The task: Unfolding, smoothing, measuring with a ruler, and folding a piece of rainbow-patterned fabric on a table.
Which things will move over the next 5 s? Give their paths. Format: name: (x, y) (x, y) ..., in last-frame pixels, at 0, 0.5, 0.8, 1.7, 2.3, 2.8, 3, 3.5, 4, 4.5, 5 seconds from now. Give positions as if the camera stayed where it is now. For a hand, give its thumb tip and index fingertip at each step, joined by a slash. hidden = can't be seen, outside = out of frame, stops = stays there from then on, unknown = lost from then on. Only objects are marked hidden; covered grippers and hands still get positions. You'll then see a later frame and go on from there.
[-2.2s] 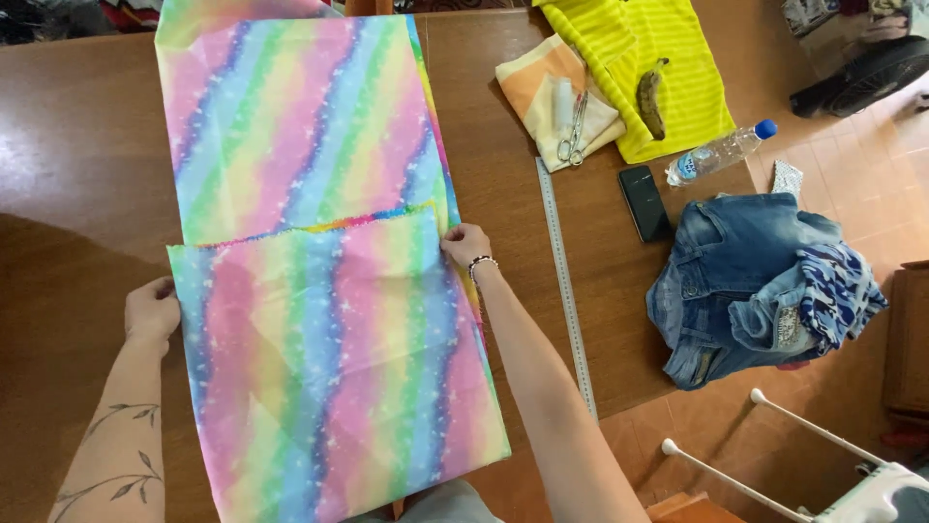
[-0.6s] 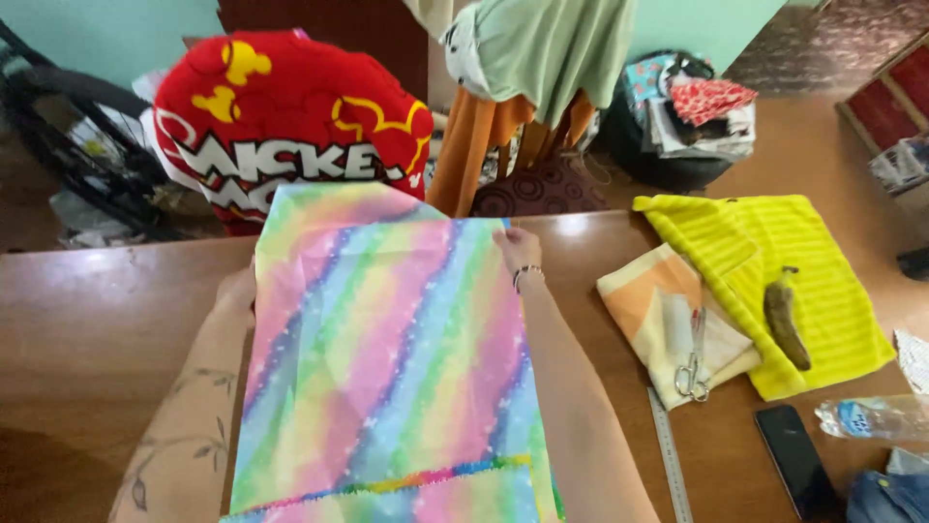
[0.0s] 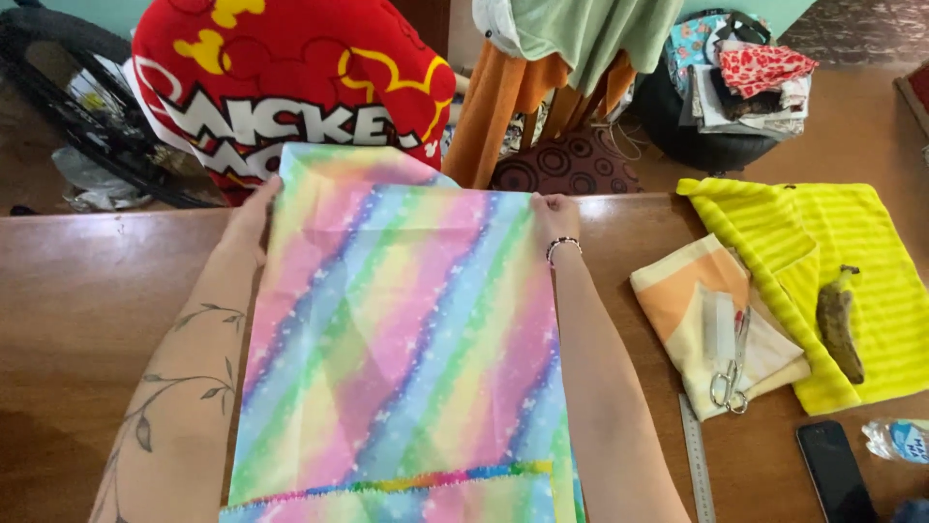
rainbow-patterned fabric: (404, 407) (394, 412) (392, 412) (393, 411) (406, 409) (400, 412) (399, 410) (389, 415) (399, 435) (398, 456) (405, 483)
left hand: (284, 176)/(286, 205) (267, 193)/(258, 197) (272, 197)/(255, 198) (236, 200)/(254, 200) (284, 200)/(262, 208) (283, 217)/(267, 219) (288, 254)/(264, 248) (241, 453)/(246, 451) (239, 451)/(222, 440) (252, 472)/(234, 459) outside/(216, 511)
right hand: (529, 197)/(534, 204) (528, 201)/(537, 207) (521, 208)/(549, 208) (523, 199)/(553, 188) (540, 202)/(558, 198) (551, 203)/(541, 198) (546, 217)/(557, 202) (562, 462)/(578, 449) (582, 457)/(582, 441) (579, 505)/(583, 497) (567, 513)/(566, 481)

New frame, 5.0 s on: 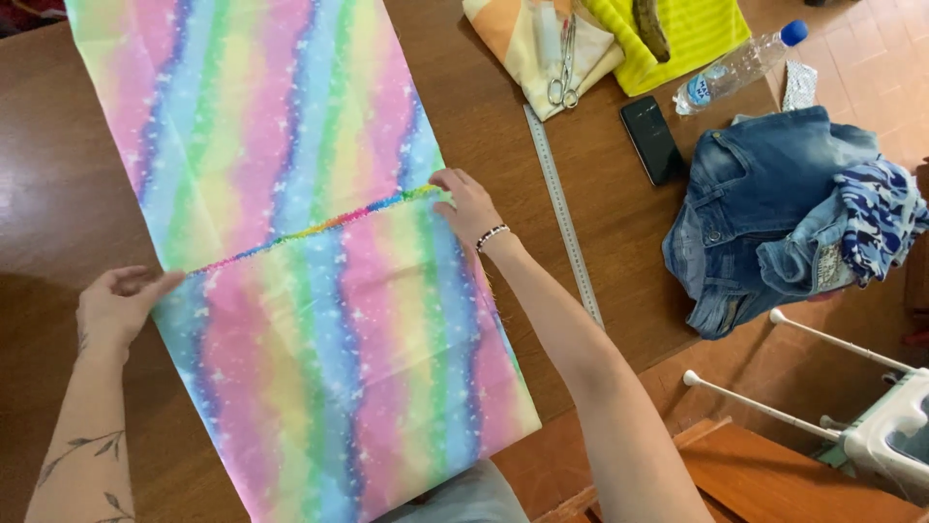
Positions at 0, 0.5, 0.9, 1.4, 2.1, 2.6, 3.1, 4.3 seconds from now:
rainbow-patterned fabric: (298, 211) (291, 216) (294, 203) (302, 198) (301, 211) (312, 207) (309, 247) (326, 313)
left hand: (176, 270)/(148, 271) (144, 294)/(149, 288) (124, 257)/(124, 247) (165, 229)/(165, 226) (352, 364)/(335, 322) (312, 242)/(291, 205) outside/(239, 501) outside
right hand: (436, 204)/(431, 183) (424, 204)/(431, 200) (438, 166)/(442, 172) (429, 158)/(432, 160) (383, 328)/(385, 282) (381, 206)/(382, 176) (522, 412)/(528, 401) (570, 448)/(569, 449)

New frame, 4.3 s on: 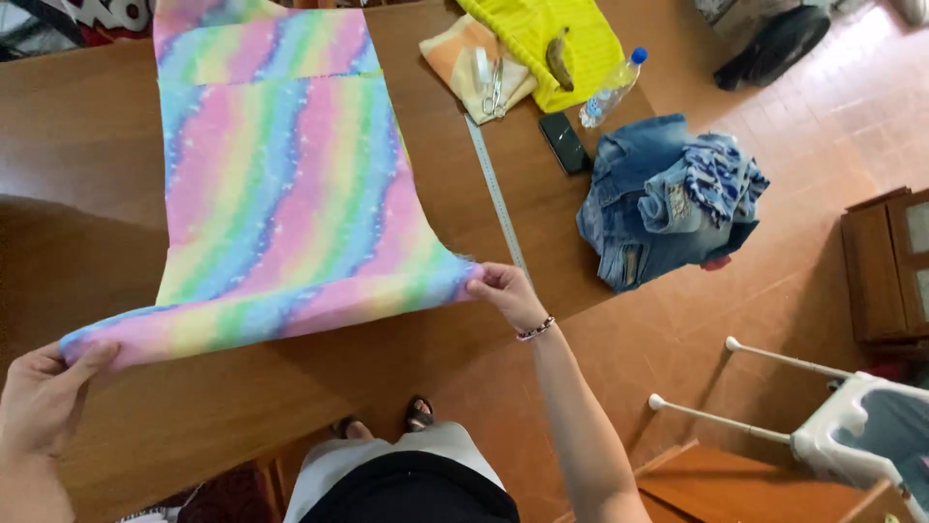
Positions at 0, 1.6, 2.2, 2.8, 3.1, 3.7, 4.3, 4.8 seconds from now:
rainbow-patterned fabric: (287, 182) outside (288, 148) (308, 206) (313, 203) (302, 193) stops
left hand: (117, 340)/(112, 348) outside (202, 351)/(204, 340) (275, 456)/(278, 452) (282, 463)/(281, 462) (273, 308)/(235, 285) (201, 154)/(176, 130) (175, 130)/(164, 118)
right hand: (464, 284)/(465, 290) outside (472, 258)/(472, 253) (485, 377)/(489, 370) (484, 376)/(487, 366) (414, 279)/(416, 250) (349, 124)/(362, 101) (370, 110)/(379, 98)

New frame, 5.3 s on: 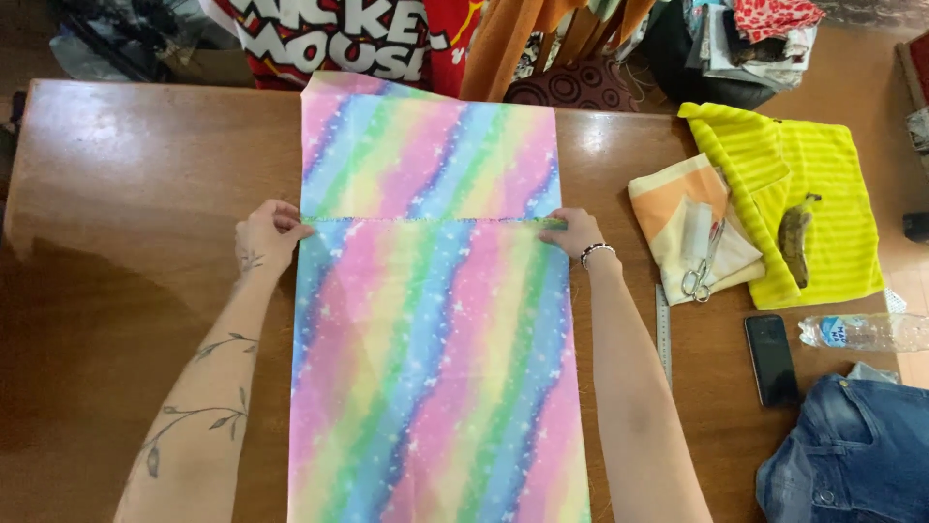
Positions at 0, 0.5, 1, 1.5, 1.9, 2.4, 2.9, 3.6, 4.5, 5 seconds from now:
rainbow-patterned fabric: (433, 334) (443, 338) (442, 331) (437, 332) (431, 331) (431, 331) (431, 331) (446, 356) (439, 420) (439, 420)
long metal ruler: (665, 349) (665, 349) (665, 349) (665, 349) (665, 349) (665, 349) (665, 349) (665, 349) (665, 349) outside
left hand: (309, 229)/(296, 216) (394, 288)/(360, 244) (332, 239)/(313, 213) (310, 229)/(307, 223) (354, 217)/(337, 210) (367, 280)/(353, 234) (395, 432)/(376, 378) (403, 418)/(381, 374) outside/(375, 512) outside
right hand: (539, 235)/(544, 221) (544, 234)/(551, 223) (541, 233)/(550, 223) (542, 232)/(551, 220) (492, 237)/(516, 214) (502, 263)/(526, 231) (461, 363)/(482, 320) (477, 394)/(499, 351) (605, 517)/(628, 499) outside

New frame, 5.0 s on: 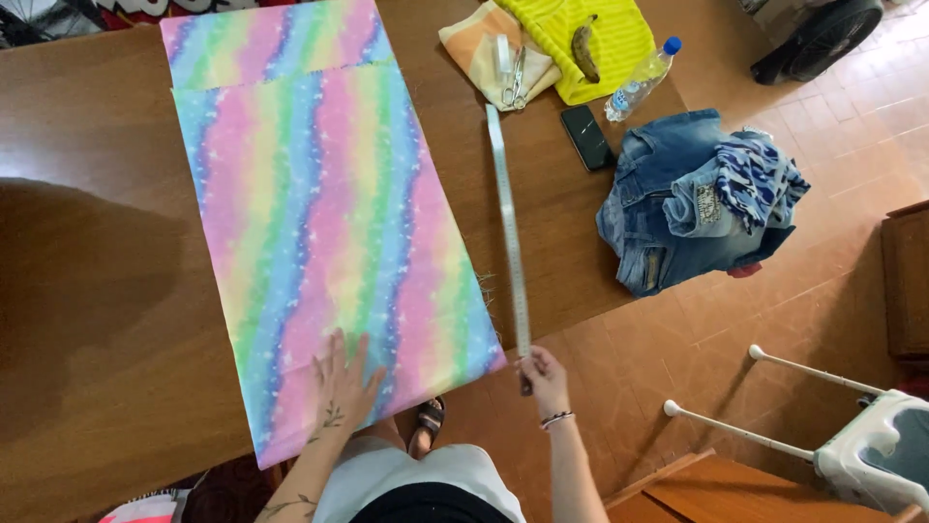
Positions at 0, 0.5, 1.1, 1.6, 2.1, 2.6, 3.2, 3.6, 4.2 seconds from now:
long metal ruler: (511, 240) (437, 218) (437, 229) (440, 227) (443, 237) (498, 224) (506, 209) stops
left hand: (383, 366)/(364, 332) (397, 402)/(388, 366) (373, 383)/(358, 356) (365, 332)/(349, 300) (336, 332)/(313, 306) (244, 333)/(249, 335) (248, 391)/(250, 387) (272, 422)/(242, 410) (217, 313)/(247, 330)
right hand: (522, 359)/(520, 352) (469, 337)/(476, 329) (512, 349)/(510, 341) (474, 352)/(489, 341) (485, 353)/(489, 357) (522, 337)/(525, 340) (490, 344)/(515, 340) (480, 358)/(509, 329) (411, 352)/(378, 342)

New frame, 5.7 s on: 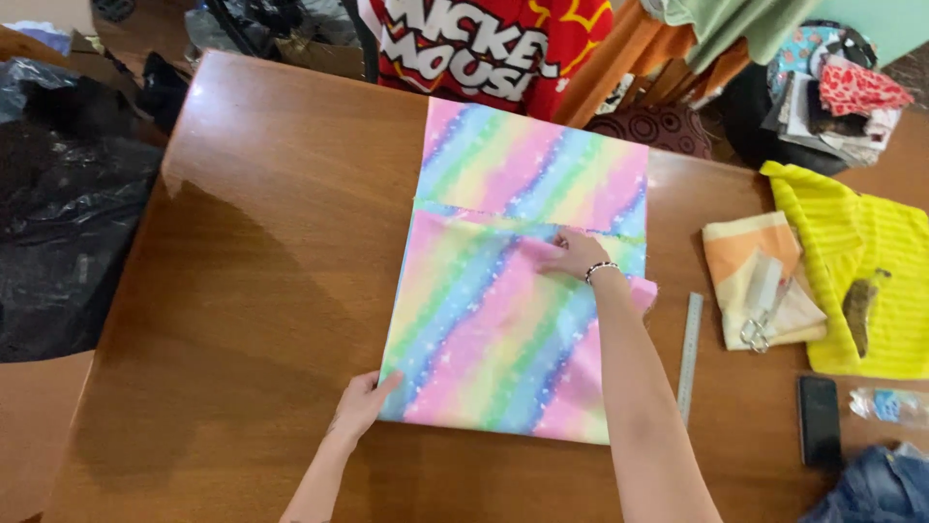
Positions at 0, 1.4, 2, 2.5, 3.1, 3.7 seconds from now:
rainbow-patterned fabric: (523, 261) (519, 326) (527, 322) stops
long metal ruler: (687, 392) (687, 392) (687, 392) (666, 407) (636, 436) (584, 457)
left hand: (401, 371)/(377, 397) (409, 381)/(403, 371) (405, 335)/(403, 331) (478, 391)/(472, 376) (608, 383)/(612, 347) (623, 366)/(634, 362)
right hand: (535, 269)/(555, 253) (600, 360)/(603, 344) (607, 354)/(608, 344) (667, 392)/(692, 392) outside outside

